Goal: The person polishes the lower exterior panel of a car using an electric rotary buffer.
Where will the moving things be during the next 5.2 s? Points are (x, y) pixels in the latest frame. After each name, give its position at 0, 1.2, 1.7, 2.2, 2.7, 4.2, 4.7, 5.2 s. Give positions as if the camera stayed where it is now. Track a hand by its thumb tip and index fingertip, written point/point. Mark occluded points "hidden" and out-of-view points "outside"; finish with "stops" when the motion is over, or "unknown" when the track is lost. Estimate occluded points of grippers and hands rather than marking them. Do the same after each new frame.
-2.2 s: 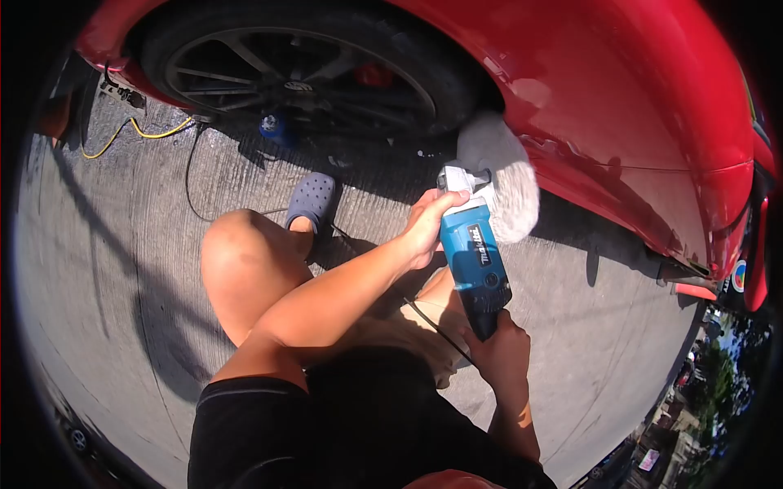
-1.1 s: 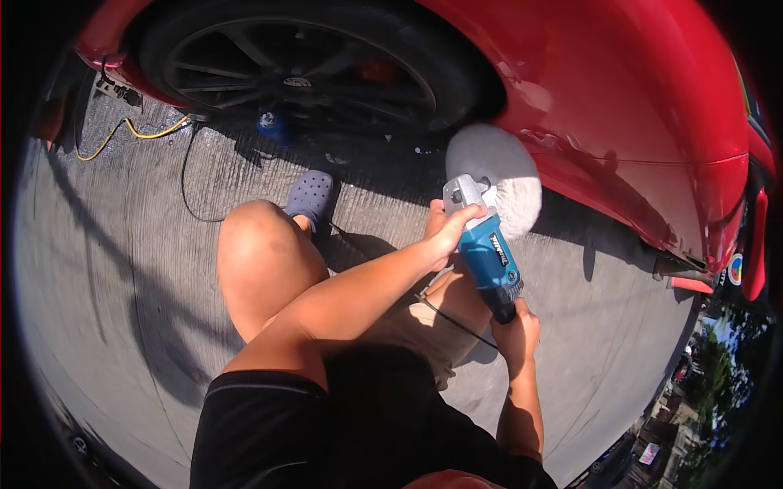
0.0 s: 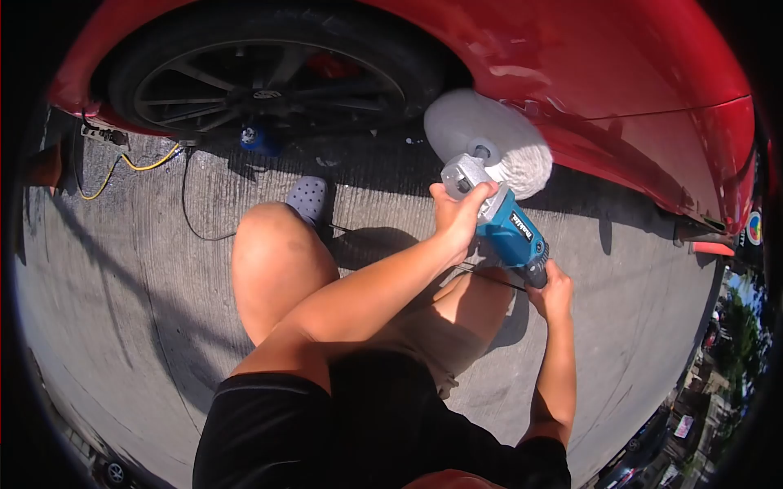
teal rotary buffer with white wool pad: (495, 196) (497, 233) (500, 213) (489, 189) (491, 188) (495, 188) (517, 183) (505, 190)
left hand: (492, 184)/(459, 184) (495, 244)/(488, 236) (510, 209)/(489, 209) (493, 176)/(473, 183) (512, 209)/(509, 206) (519, 209)/(515, 207) (552, 235)/(545, 205) (533, 224)/(530, 206)
right hand: (528, 283)/(542, 271) (565, 271)/(569, 248) (553, 251)/(557, 239) (536, 226)/(542, 218) (537, 228)/(545, 223) (541, 228)/(549, 223) (567, 227)/(579, 216) (555, 236)/(564, 229)

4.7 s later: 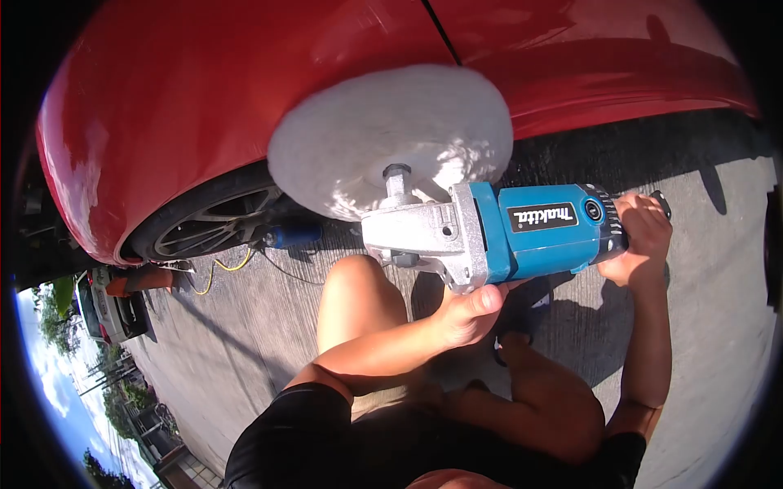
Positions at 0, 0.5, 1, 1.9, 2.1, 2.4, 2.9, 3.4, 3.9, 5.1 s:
teal rotary buffer with white wool pad: (455, 215) (473, 219) (483, 210) (512, 201) (496, 199) (488, 202) (481, 206) (397, 219) (397, 222) (449, 208)
left hand: (491, 295)/(519, 226) (493, 270)/(521, 228) (504, 241)/(526, 218) (548, 264)/(553, 220) (562, 290)/(564, 225) (577, 277)/(578, 236) (555, 253)/(541, 232) (525, 249)/(505, 226) (518, 255)/(498, 230) (531, 252)/(514, 231)
right hand: (603, 234)/(613, 210) (595, 250)/(607, 234) (593, 233)/(600, 224) (617, 240)/(629, 226) (622, 240)/(637, 226) (600, 246)/(615, 239) (569, 246)/(580, 241) (498, 246)/(490, 218) (496, 251)/(489, 225) (538, 249)/(538, 231)

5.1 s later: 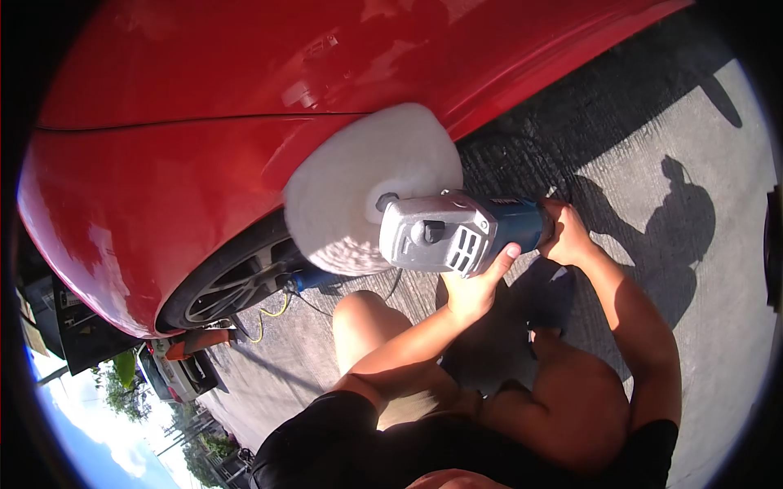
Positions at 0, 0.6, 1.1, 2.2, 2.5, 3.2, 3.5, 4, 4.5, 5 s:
teal rotary buffer with white wool pad: (422, 222) (348, 255) (377, 246) (425, 222) (395, 233) (365, 259) (374, 242) (360, 254) (387, 234) (420, 227)
left hand: (513, 249)/(492, 229) (497, 264)/(470, 234) (506, 259)/(487, 241) (521, 242)/(485, 216) (512, 251)/(481, 229) (497, 265)/(459, 239) (497, 260)/(491, 239) (495, 256)/(474, 236) (509, 255)/(485, 237) (518, 262)/(491, 235)
right hand: (538, 235)/(534, 215) (494, 253)/(482, 222) (497, 250)/(484, 219) (515, 254)/(511, 233) (503, 251)/(496, 229) (487, 262)/(477, 237) (489, 254)/(478, 231) (491, 255)/(482, 234) (494, 262)/(486, 228) (524, 261)/(519, 232)

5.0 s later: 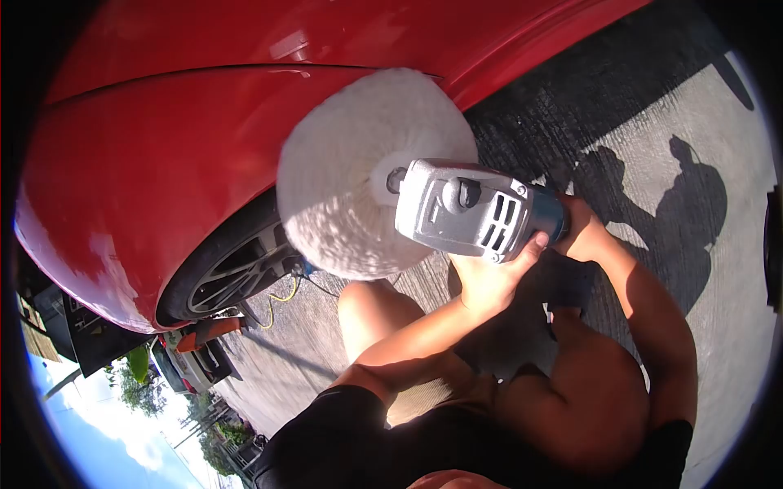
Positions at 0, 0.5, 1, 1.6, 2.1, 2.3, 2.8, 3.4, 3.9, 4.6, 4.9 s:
teal rotary buffer with white wool pad: (431, 202) (469, 177) (360, 227) (485, 187) (494, 167) (488, 184) (416, 238) (376, 209) (433, 172) (415, 178) (387, 207)
left hand: (541, 238)/(510, 208) (556, 217)/(531, 186) (523, 244)/(491, 200) (568, 238)/(542, 201) (561, 195)/(539, 169) (566, 222)/(549, 201) (539, 305)/(518, 240) (509, 263)/(477, 236) (531, 244)/(508, 231) (531, 235)/(493, 209) (509, 247)/(476, 216)
right hand: (543, 237)/(537, 206) (570, 229)/(569, 207) (527, 226)/(510, 178) (588, 235)/(589, 215) (596, 214)/(599, 195) (587, 229)/(587, 208) (524, 311)/(519, 288) (473, 292)/(465, 265) (489, 281)/(485, 260) (488, 279)/(486, 254) (485, 285)/(483, 260)

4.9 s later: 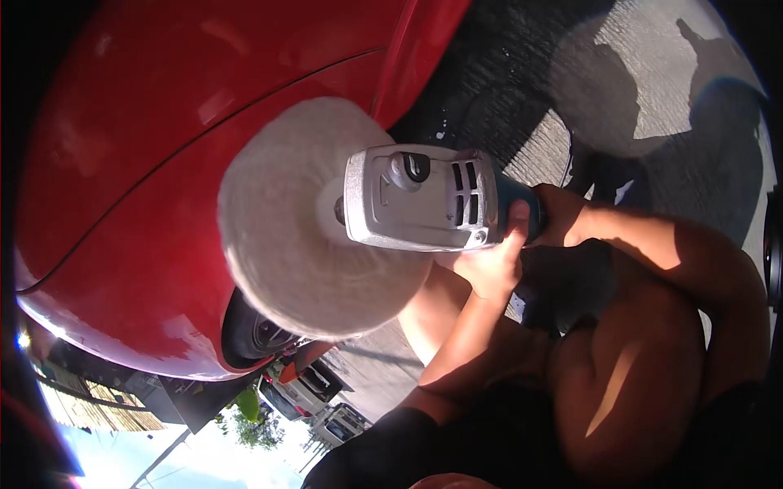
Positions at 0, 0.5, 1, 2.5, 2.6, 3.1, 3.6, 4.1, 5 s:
teal rotary buffer with white wool pad: (384, 205) (423, 153) (419, 157) (384, 196) (382, 195) (380, 195) (419, 207) (415, 193) (490, 186)
left hand: (525, 203)/(475, 181) (540, 167)/(476, 156) (539, 166)/(467, 155) (521, 202)/(522, 176) (520, 203)/(521, 174) (512, 202)/(481, 178) (539, 261)/(476, 212) (526, 235)/(462, 195) (543, 248)/(516, 198)
right hand: (524, 249)/(517, 221) (531, 237)/(529, 213) (528, 239)/(523, 219) (519, 245)/(513, 221) (518, 244)/(510, 220) (514, 243)/(506, 221) (527, 281)/(510, 238) (523, 278)/(498, 224) (565, 322)/(540, 295)

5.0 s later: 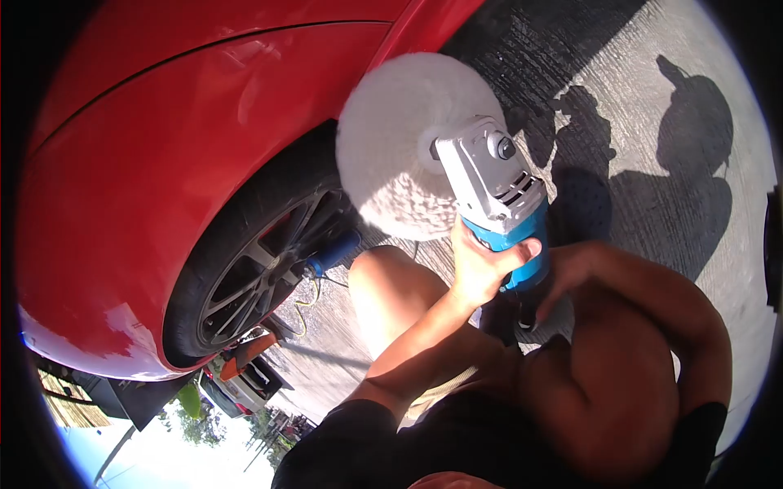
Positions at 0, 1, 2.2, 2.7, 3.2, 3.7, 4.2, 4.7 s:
teal rotary buffer with white wool pad: (477, 181) (474, 149) (497, 170) (513, 180) (512, 180) (458, 161) (390, 176) (376, 187)
left hand: (535, 246)/(507, 194) (510, 222)/(502, 153) (522, 240)/(542, 184) (507, 241)/(553, 196) (545, 271)/(537, 198) (547, 243)/(506, 183) (508, 240)/(468, 191) (504, 243)/(469, 199)
right hand: (542, 323)/(514, 296) (533, 298)/(535, 279) (548, 323)/(539, 303) (550, 331)/(535, 306) (549, 327)/(521, 297) (523, 275)/(512, 245) (492, 251)/(489, 227) (488, 250)/(483, 229)

